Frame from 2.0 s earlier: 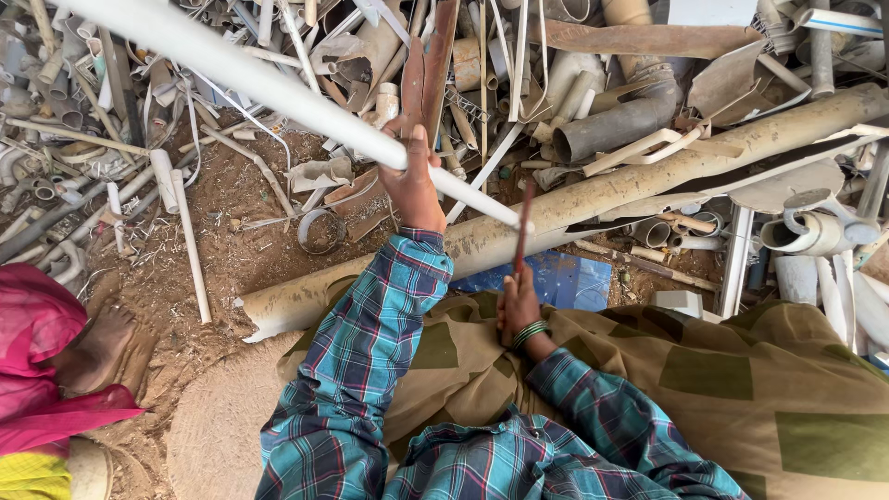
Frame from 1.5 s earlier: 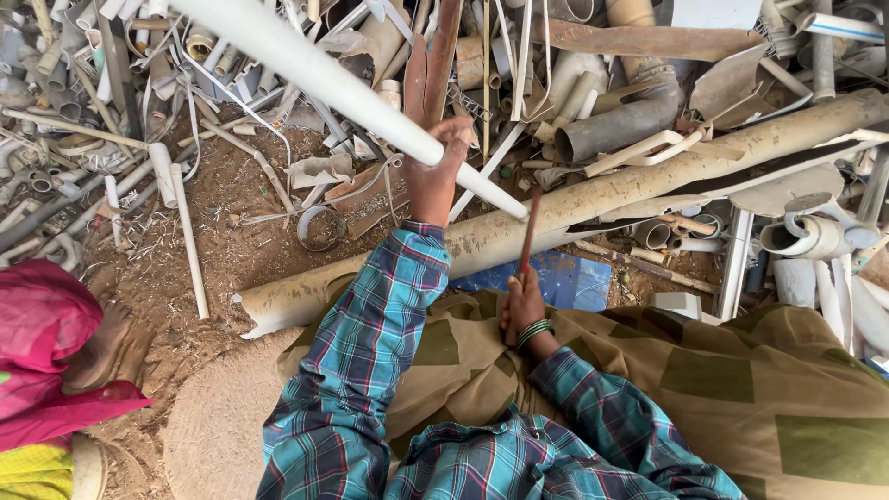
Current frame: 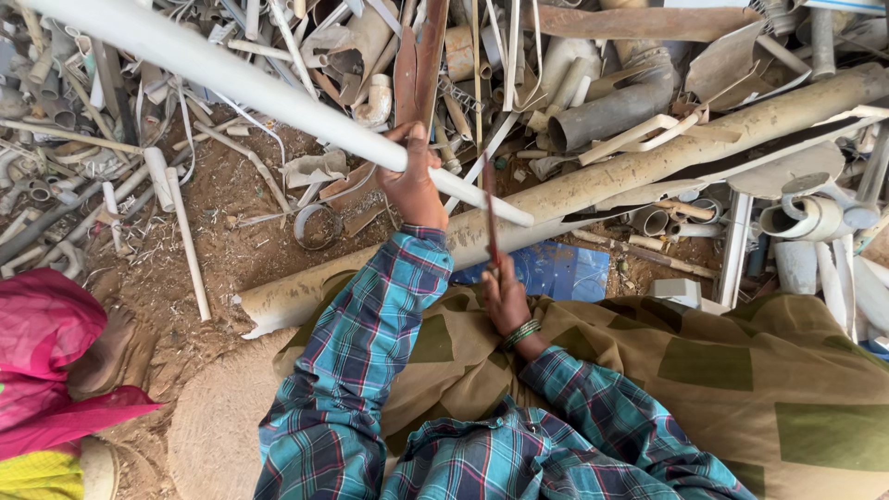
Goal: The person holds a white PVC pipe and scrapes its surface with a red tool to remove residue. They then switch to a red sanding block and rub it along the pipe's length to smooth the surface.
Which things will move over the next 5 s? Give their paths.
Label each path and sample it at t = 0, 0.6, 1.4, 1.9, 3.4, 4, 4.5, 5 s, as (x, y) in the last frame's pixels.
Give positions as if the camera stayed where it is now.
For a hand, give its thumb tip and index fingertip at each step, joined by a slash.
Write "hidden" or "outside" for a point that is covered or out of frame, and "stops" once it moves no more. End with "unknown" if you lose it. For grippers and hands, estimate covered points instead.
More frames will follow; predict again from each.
long white PVC pipe: (308, 114) (351, 107) (342, 114) (358, 107) (354, 117) (349, 115) (368, 104) (347, 106)
flat red scraping blade: (492, 222) (526, 230) (516, 225) (533, 238) (480, 216) (516, 236) (512, 227) (503, 218)
left hand: (420, 129)/(417, 128) (441, 134)/(429, 119) (428, 139)/(413, 120) (443, 133)/(426, 116) (441, 130)/(439, 127) (435, 125)/(433, 122) (435, 124)/(442, 111) (437, 124)/(436, 117)
right hand: (487, 272)/(494, 246) (500, 270)/(506, 265) (497, 268)/(498, 256) (507, 270)/(511, 262) (479, 279)/(483, 252) (493, 274)/(500, 273) (499, 271)/(501, 268) (496, 267)/(495, 260)

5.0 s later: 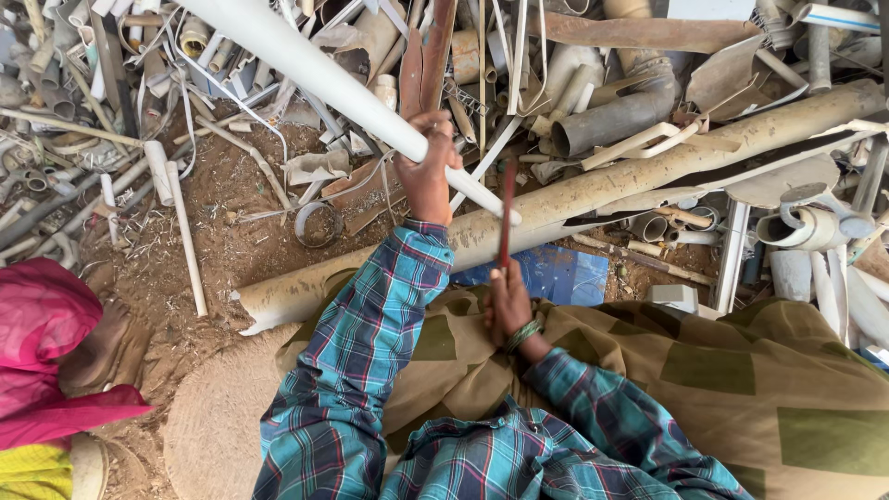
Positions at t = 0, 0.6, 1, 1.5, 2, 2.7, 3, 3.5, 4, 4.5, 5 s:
long white PVC pipe: (361, 104) (385, 106) (371, 103) (372, 106) (368, 107) (364, 105) (368, 111) (373, 113) (337, 116) (342, 118) (352, 118)
flat red scraping blade: (506, 222) (487, 213) (485, 215) (490, 217) (501, 221) (495, 218) (516, 237) (502, 224) (484, 216) (485, 224) (508, 221)
left hand: (448, 126)/(447, 119) (472, 141)/(474, 130) (463, 132)/(462, 126) (462, 134)/(462, 129) (456, 133)/(453, 127) (453, 130)/(450, 124) (449, 127)/(447, 124) (449, 124)/(431, 98) (417, 117)/(418, 118) (424, 120)/(420, 120) (438, 124)/(436, 123)
right hand: (497, 270)/(496, 263) (484, 282)/(484, 257) (483, 282)/(484, 259) (484, 280)/(487, 256) (492, 276)/(494, 260) (486, 277)/(489, 255) (495, 279)/(497, 275) (493, 275)/(496, 259) (482, 277)/(488, 252) (483, 277)/(485, 259) (496, 275)/(500, 261)

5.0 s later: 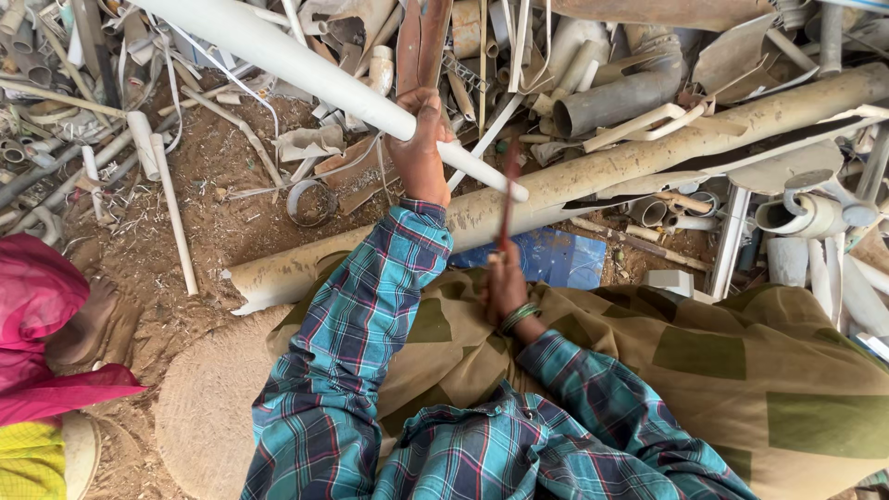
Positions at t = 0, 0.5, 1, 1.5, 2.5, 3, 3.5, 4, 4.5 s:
long white PVC pipe: (344, 90) (352, 88) (356, 88) (353, 91) (344, 87) (355, 90) (355, 91) (365, 93) (363, 93)
flat red scraping blade: (507, 201) (519, 212) (524, 223) (523, 223) (516, 214) (509, 198) (504, 195) (496, 194) (495, 193)

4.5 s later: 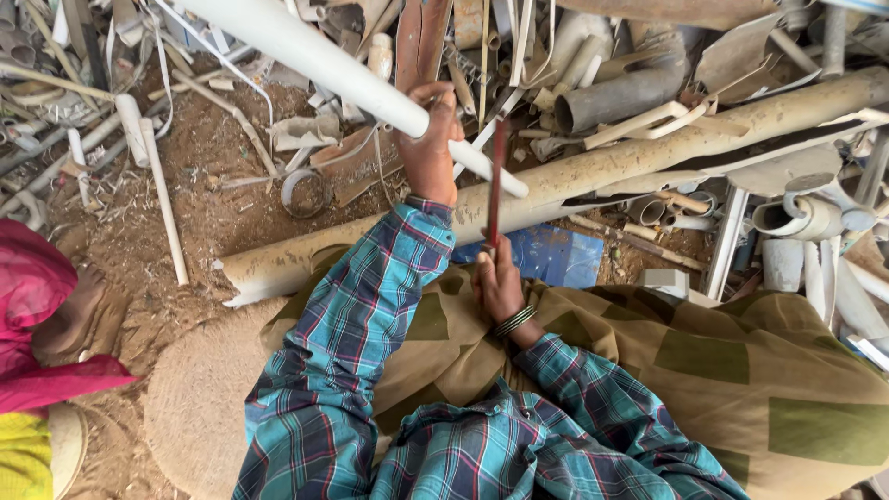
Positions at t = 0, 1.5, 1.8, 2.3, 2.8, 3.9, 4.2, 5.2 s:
flat red scraping blade: (495, 192) (490, 192) (523, 215) (522, 216) (517, 213) (491, 193) (518, 214) (519, 219)
left hand: (451, 97)/(448, 91) (442, 92)/(439, 89) (441, 91)/(437, 91) (443, 92)/(440, 92) (439, 91)/(436, 89) (442, 93)/(438, 88) (434, 90)/(431, 89) (434, 90)/(431, 88)
right hand: (483, 256)/(486, 236) (482, 259)/(485, 236) (498, 252)/(503, 251) (495, 252)/(501, 250) (493, 251)/(499, 249) (482, 258)/(486, 235) (494, 256)/(498, 245) (494, 253)/(499, 250)

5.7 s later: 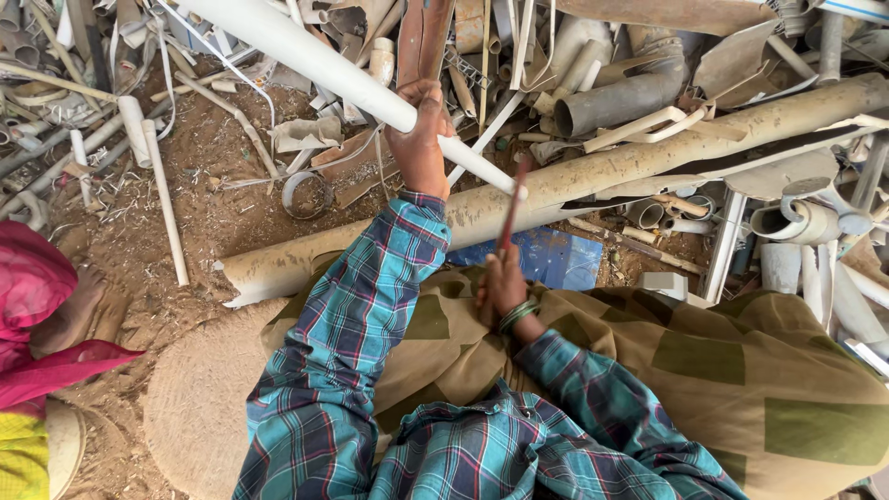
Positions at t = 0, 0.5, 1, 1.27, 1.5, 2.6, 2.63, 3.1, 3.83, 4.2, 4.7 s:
long white PVC pipe: (357, 86) (360, 86) (365, 86) stops
flat red scraping blade: (511, 208) (504, 197) (506, 198) (510, 205) (495, 195) (495, 196) (505, 195) (504, 198) (480, 194) (502, 199) (484, 192)
right hand: (491, 256)/(497, 251) (486, 256)/(491, 241) (490, 255)/(495, 242) (491, 254)/(498, 244) (484, 257)/(489, 236) (483, 253)/(488, 233) (487, 254)/(492, 239) (488, 254)/(491, 236) (478, 260)/(482, 239) (488, 258)/(492, 246) (474, 261)/(481, 236)

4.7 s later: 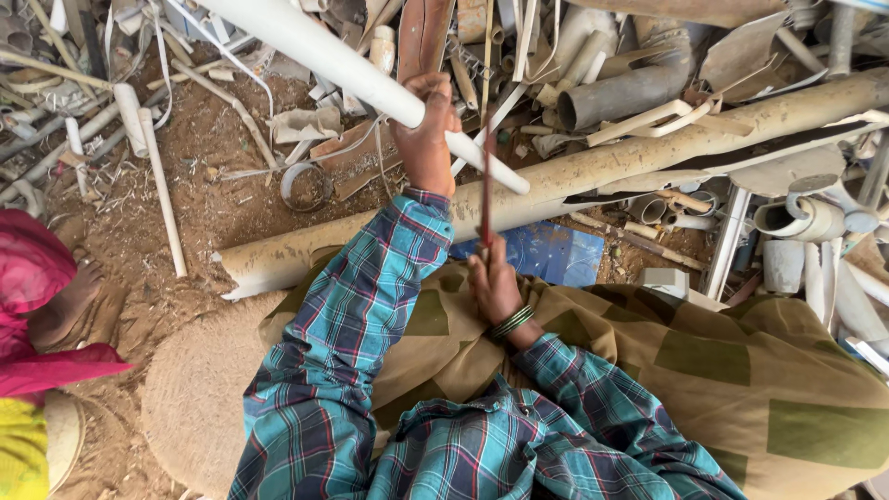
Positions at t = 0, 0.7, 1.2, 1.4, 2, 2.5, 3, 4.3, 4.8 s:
long white PVC pipe: (371, 83) (368, 85) (370, 82) (375, 83) (405, 78) (394, 78) (428, 107) (400, 83) (404, 92)
flat red scraping blade: (486, 187) (522, 218) (523, 213) (481, 186) (525, 214) (519, 216) (502, 186) (486, 182) (493, 190)
left hand: (447, 86)/(443, 82) (443, 85)/(441, 83) (446, 83)/(443, 83) (450, 89)/(446, 84) (477, 104)/(463, 56) (468, 100)/(450, 66) (461, 95)/(467, 86) (471, 112)/(460, 126) (460, 126)/(466, 122)
right hand: (475, 257)/(483, 232) (491, 254)/(499, 250) (493, 251)/(499, 248) (475, 257)/(485, 235) (494, 249)/(501, 247) (494, 252)/(500, 249) (482, 249)/(491, 230) stops

